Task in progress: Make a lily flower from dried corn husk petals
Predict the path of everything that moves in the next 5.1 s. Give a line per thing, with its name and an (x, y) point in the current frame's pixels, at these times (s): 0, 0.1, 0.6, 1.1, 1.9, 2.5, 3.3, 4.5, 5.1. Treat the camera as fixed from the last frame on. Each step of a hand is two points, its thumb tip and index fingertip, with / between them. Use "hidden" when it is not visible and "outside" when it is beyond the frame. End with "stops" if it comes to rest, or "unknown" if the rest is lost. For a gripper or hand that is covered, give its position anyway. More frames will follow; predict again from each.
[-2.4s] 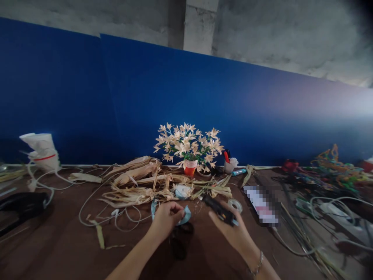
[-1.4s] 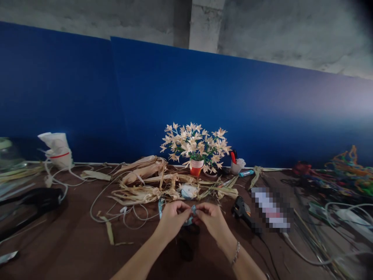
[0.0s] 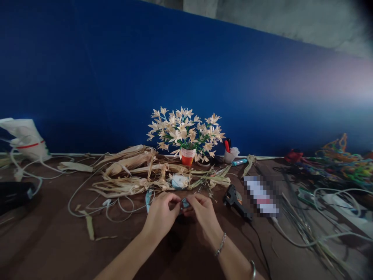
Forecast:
black-handled scissors: (175, 236) (175, 236) (175, 236) (175, 236) (175, 236) (175, 236) (175, 236) hidden (185, 220)
light blue ribbon strip: (185, 205) (185, 204) (185, 206) (183, 206) (184, 210) (182, 211) (184, 203) (172, 198) (170, 199)
left hand: (179, 203)/(181, 203) (179, 203)/(181, 203) (182, 204)/(186, 207) (180, 202)/(183, 204) (181, 205)/(182, 206) (183, 204)/(185, 208) (181, 201)/(183, 206) (165, 183)/(163, 196) (163, 183)/(164, 188)
right hand: (187, 194)/(185, 202) (187, 195)/(186, 202) (188, 195)/(187, 202) (184, 199)/(183, 203) (184, 203)/(184, 206) (183, 201)/(185, 206) (185, 198)/(185, 199) unknown

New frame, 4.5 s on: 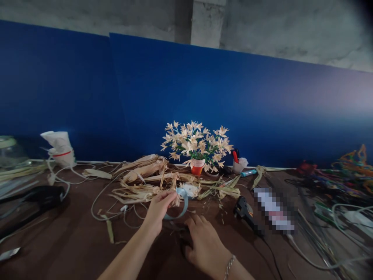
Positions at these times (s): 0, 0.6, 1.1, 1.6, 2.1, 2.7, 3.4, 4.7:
black-handled scissors: hidden (198, 228) (201, 206) (196, 206) (199, 208) (201, 217) (194, 220) (193, 221)
light blue ribbon strip: (184, 207) (183, 207) (187, 211) (189, 211) (192, 212) (183, 204) (185, 197) (181, 213)
small corn husk lily flower: (176, 199) (175, 199) (179, 206) hidden hidden (176, 199) (184, 206) (184, 206)
left hand: (178, 192)/(176, 205) (176, 191)/(176, 197) (181, 199)/(181, 201) (188, 210)/(188, 209) (188, 211)/(187, 213) (177, 194)/(175, 197) (183, 200)/(181, 203) (183, 200)/(179, 204)

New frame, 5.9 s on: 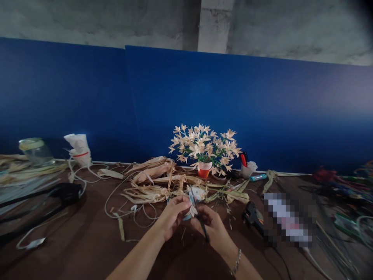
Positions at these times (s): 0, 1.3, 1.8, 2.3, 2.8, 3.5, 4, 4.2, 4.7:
black-handled scissors: (200, 219) (201, 218) (200, 219) (206, 219) (196, 244) (189, 246) stops
light blue ribbon strip: (188, 215) (191, 219) (188, 221) (191, 216) (193, 218) (196, 220) (194, 220) (189, 225) (190, 227)
small corn husk lily flower: (192, 210) (193, 215) (193, 217) (183, 202) (182, 201) (184, 206) hidden hidden hidden
left hand: (193, 204)/(188, 206) (193, 207)/(188, 212) (192, 209)/(189, 212) (182, 198)/(180, 199) (181, 195)/(183, 192) (188, 195)/(183, 200) (196, 184)/(195, 186) (196, 187)/(195, 188) (192, 188)/(195, 190)
right hand: (191, 224)/(192, 216) (199, 222)/(193, 210) (199, 224)/(193, 211) (201, 222)/(203, 214) (196, 252)/(195, 237) (193, 257)/(188, 236) (198, 205)/(201, 211) (200, 212)/(198, 214) (197, 220)/(196, 226)

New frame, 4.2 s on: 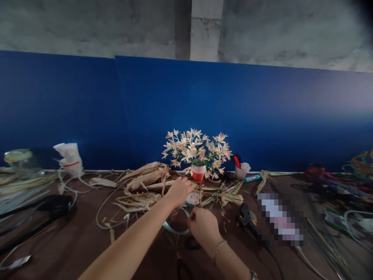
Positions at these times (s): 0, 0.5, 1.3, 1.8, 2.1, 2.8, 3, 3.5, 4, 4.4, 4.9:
small corn husk lily flower: hidden hidden hidden hidden (193, 193) (188, 202) (186, 205) stops
left hand: (190, 191)/(190, 193) (186, 192)/(190, 194) (191, 187)/(192, 188) (194, 196)/(196, 195) (196, 208)/(201, 205) unknown
right hand: (194, 217)/(193, 219) (191, 225)/(190, 232) (195, 221)/(193, 227) (201, 204)/(201, 215) (200, 208)/(199, 216) (214, 199)/(213, 207) (225, 193)/(224, 203) (217, 216)/(214, 218) (214, 214)/(213, 216) (213, 217)/(210, 217) (212, 212)/(209, 213)

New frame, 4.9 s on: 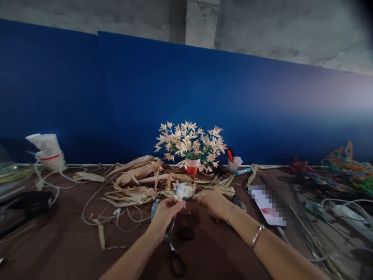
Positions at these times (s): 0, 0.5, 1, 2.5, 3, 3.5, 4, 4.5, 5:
left hand: (185, 202)/(182, 207) (185, 202)/(184, 207) (183, 200)/(185, 199) (181, 200)/(181, 202) (182, 202)/(183, 203) (183, 202)/(184, 203) (183, 202)/(184, 203) stops
right hand: (205, 205)/(202, 205) (208, 208)/(205, 210) (205, 207)/(203, 205) (184, 213)/(184, 213) (185, 213)/(184, 213) stops

